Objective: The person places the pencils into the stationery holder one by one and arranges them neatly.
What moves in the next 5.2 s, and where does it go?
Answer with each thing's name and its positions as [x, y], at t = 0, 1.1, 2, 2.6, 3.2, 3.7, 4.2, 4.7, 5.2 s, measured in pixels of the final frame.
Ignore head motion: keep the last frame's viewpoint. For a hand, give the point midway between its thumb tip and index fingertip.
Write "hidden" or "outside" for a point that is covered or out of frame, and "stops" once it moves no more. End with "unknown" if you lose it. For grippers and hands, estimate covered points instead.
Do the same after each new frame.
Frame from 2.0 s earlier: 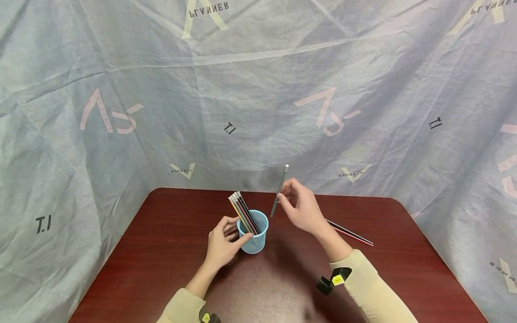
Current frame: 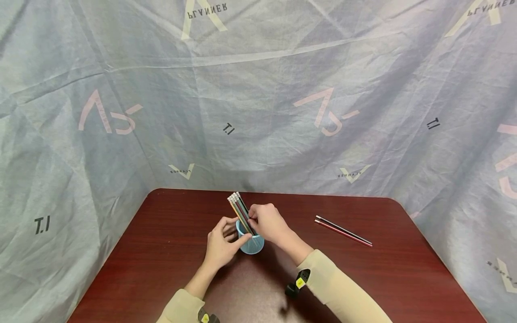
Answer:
red pencil: [343, 232] [343, 232] [343, 232] [343, 232] [343, 232] [343, 232] [343, 237] [342, 235] [336, 224]
right hand: [252, 219] [267, 205] [318, 203] [338, 213] [346, 219] [346, 227] [345, 233] [344, 230] [334, 216]

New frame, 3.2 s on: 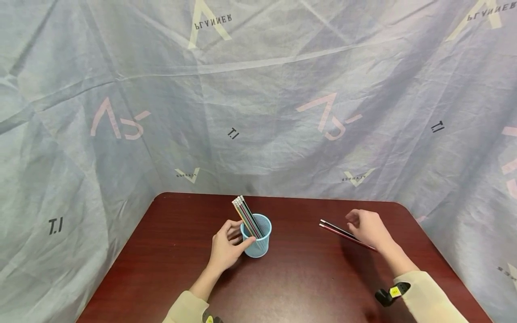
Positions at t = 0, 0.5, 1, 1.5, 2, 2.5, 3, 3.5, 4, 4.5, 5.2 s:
red pencil: [347, 237] [347, 237] [346, 237] [345, 234] [336, 220] [323, 207] [305, 196] [274, 199] [260, 209] [256, 213] [254, 213]
right hand: [350, 222] [351, 230] [349, 237] [349, 234] [338, 219] [324, 206] [307, 198] [278, 199] [262, 208] [259, 213] [257, 214]

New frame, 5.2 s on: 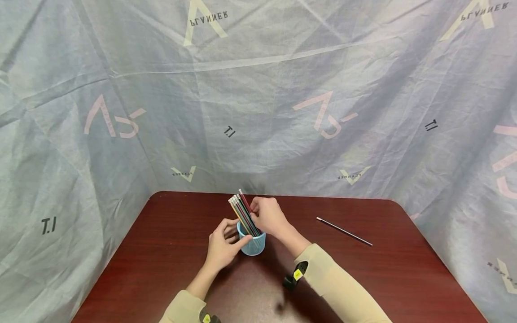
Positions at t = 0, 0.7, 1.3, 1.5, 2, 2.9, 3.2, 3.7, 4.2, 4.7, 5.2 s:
dark navy pencil: [344, 231] [344, 231] [344, 231] [344, 231] [344, 231] [344, 231] [344, 231] [339, 228] [337, 224] [313, 201] [280, 191]
right hand: [254, 212] [254, 214] [263, 210] [272, 205] [298, 201] [335, 213] [340, 222] [343, 228] [342, 225] [321, 202] [284, 193]

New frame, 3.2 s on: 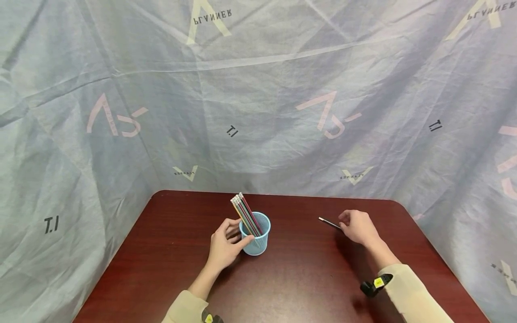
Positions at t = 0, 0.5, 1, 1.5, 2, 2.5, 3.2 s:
dark navy pencil: [342, 229] [345, 231] [342, 226] [321, 202] [285, 192] [263, 208] [256, 213]
right hand: [343, 222] [346, 229] [344, 225] [323, 203] [287, 194] [265, 207] [258, 213]

